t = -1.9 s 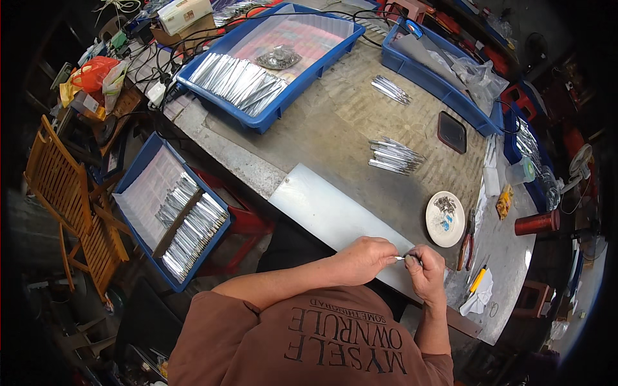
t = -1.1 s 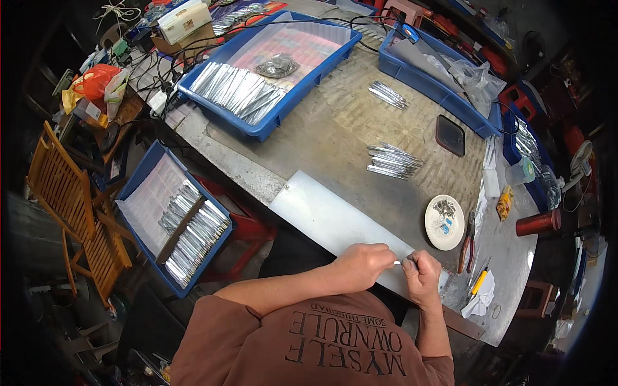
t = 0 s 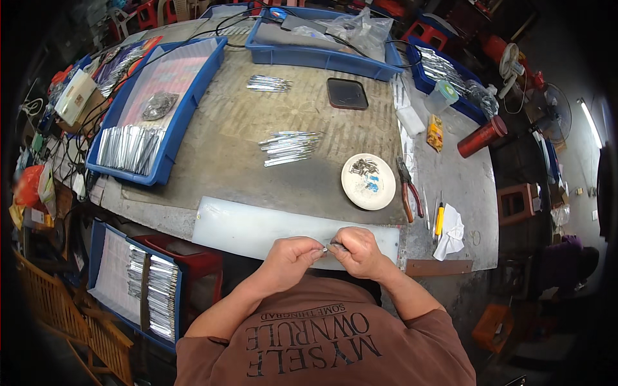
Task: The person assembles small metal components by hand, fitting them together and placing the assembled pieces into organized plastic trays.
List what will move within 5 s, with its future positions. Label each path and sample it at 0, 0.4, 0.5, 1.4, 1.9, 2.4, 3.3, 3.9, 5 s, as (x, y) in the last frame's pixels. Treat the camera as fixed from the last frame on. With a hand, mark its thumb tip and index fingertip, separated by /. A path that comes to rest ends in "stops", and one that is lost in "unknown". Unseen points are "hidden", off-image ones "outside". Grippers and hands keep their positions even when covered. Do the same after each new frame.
silver metal pen-like tool: (323, 250) (321, 247) (322, 250) (319, 244) (311, 240) (314, 243) (315, 248) (327, 246) (145, 286)
small dark gripping pad: (338, 245) (335, 243) (335, 246) (332, 235) (335, 226) (338, 231) (331, 240) (342, 236) (334, 224)
left hand: (323, 256)/(325, 255) (318, 250)/(319, 248) (320, 254)/(321, 254) (314, 248)/(312, 246) (306, 244)/(307, 240) (308, 247)/(309, 244) (311, 252)/(314, 250) (310, 256)/(312, 254) (142, 280)/(140, 283)
right hand: (329, 250)/(337, 244) (329, 247)/(336, 242) (329, 249)/(337, 245) (326, 238)/(335, 242) (330, 231)/(333, 230) (330, 233)/(337, 232) (328, 245)/(330, 238) (333, 243)/(337, 243) (333, 223)/(334, 225)

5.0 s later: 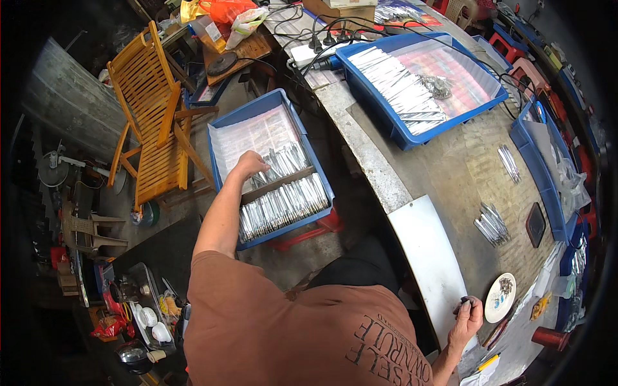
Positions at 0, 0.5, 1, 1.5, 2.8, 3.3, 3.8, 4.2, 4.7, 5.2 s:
silver metal pen-like tool: hidden hidden hidden hidden (477, 267) (461, 305) (458, 308) (453, 303) stops
small dark gripping pad: (465, 301) (462, 303) (457, 309) (457, 309) (475, 315) (476, 317) (473, 316) (499, 302) (490, 296) (482, 308)
left hand: (269, 169)/(262, 168) (294, 149)/(293, 144) (465, 228)/(471, 222) (472, 225)/(474, 226) (471, 263)/(476, 260) (456, 301)/(460, 297) (452, 305)/(456, 300) (448, 301)/(451, 300) stops
right hand: (468, 300)/(464, 301) (461, 304)/(460, 301) (455, 309)/(456, 308) (455, 310)/(456, 309) (470, 312)/(470, 310) (473, 313)/(474, 313) (471, 313)/(472, 314) (493, 306)/(496, 305) (488, 300)/(490, 302) (479, 311)/(482, 309)

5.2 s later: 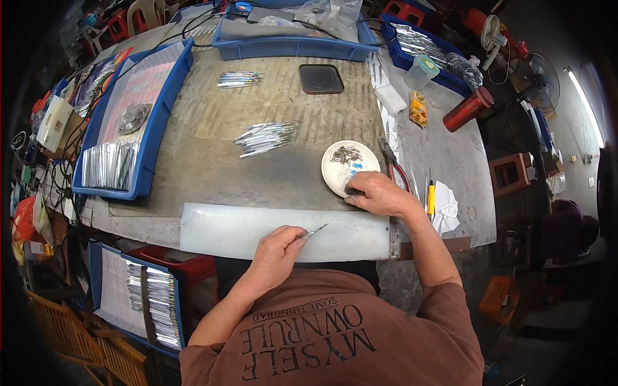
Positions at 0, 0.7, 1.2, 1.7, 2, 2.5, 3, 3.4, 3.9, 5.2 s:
small dark gripping pad: (352, 191) (345, 201) (340, 207) (333, 217) (331, 219) stops
right hand: (352, 198)/(355, 192) (342, 208)/(342, 203) (336, 214)/(337, 209) (328, 224)/(329, 218) (327, 226)/(328, 219) (323, 226)/(330, 223) stops

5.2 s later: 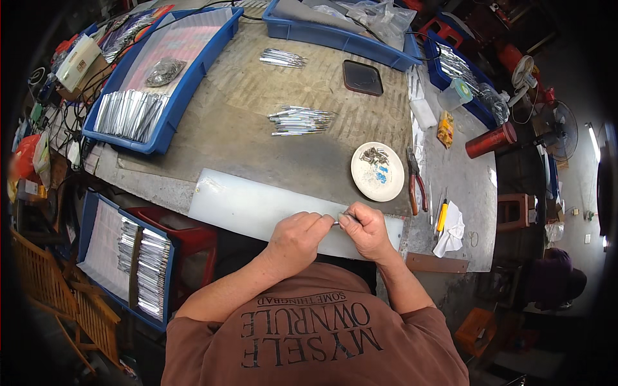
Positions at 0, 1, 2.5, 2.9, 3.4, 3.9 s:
small dark gripping pad: (348, 215) (348, 225) (360, 210) (350, 217) (350, 221) (348, 224)
left hand: (324, 225)/(327, 219) (327, 233)/(327, 234) (328, 225)/(328, 226) (327, 227)/(328, 230) (322, 230)/(321, 228) (324, 230)/(324, 227)
right hand: (339, 218)/(347, 222) (341, 229)/(349, 226) (352, 212)/(357, 215) (346, 221)/(349, 214) (341, 224)/(349, 225) (338, 227)/(347, 225)

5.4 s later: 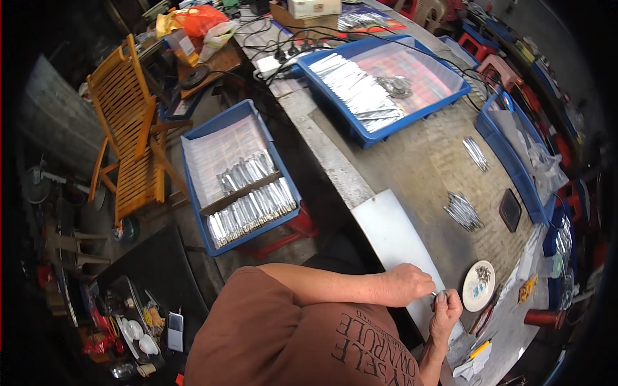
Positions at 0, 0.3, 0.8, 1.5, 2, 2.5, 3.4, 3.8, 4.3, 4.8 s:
silver metal pen-like tool: (434, 293) (431, 291) (424, 286) (255, 165) (251, 171) hidden hidden hidden hidden hidden
silver metal pen-like tool: hidden hidden hidden hidden hidden hidden (450, 216) (444, 229) (434, 276) (430, 296)
small dark gripping pad: (441, 295) (438, 294) (431, 286) (445, 286) (440, 287) (443, 291) (440, 303) (443, 300) (454, 293) (446, 299)
left hand: (421, 291)/(420, 290) (417, 289)/(417, 287) (408, 284)/(408, 282) (252, 162)/(250, 161) (253, 165)/(248, 164) (279, 153)/(277, 148) (439, 212)/(441, 207) (435, 219)/(436, 215) (423, 264)/(423, 260) (426, 297)/(429, 293)
right hand: (440, 292)/(439, 302) (439, 288)/(438, 300) (432, 282)/(430, 294) (449, 283)/(445, 286) (444, 284)/(439, 288) (443, 290)/(441, 289) (439, 303)/(436, 304) (441, 300)/(438, 301) (454, 293)/(450, 292) (445, 297)/(442, 299)

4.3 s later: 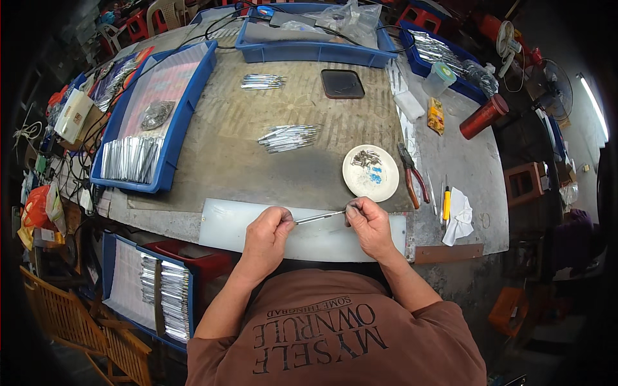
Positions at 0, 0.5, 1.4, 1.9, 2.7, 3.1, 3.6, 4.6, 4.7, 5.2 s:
silver metal pen-like tool: (311, 219) (329, 234) (329, 234) (330, 234) (327, 235) (325, 236) (328, 236) stops
left hand: (289, 222)/(286, 220) (325, 239)/(326, 233) (326, 239)/(327, 232) (327, 240)/(327, 233) (326, 240)/(326, 232) (328, 240)/(327, 231) (328, 243)/(329, 234) stops
right hand: (348, 209)/(346, 211) (344, 222)/(345, 223) (344, 221)/(347, 223) stops

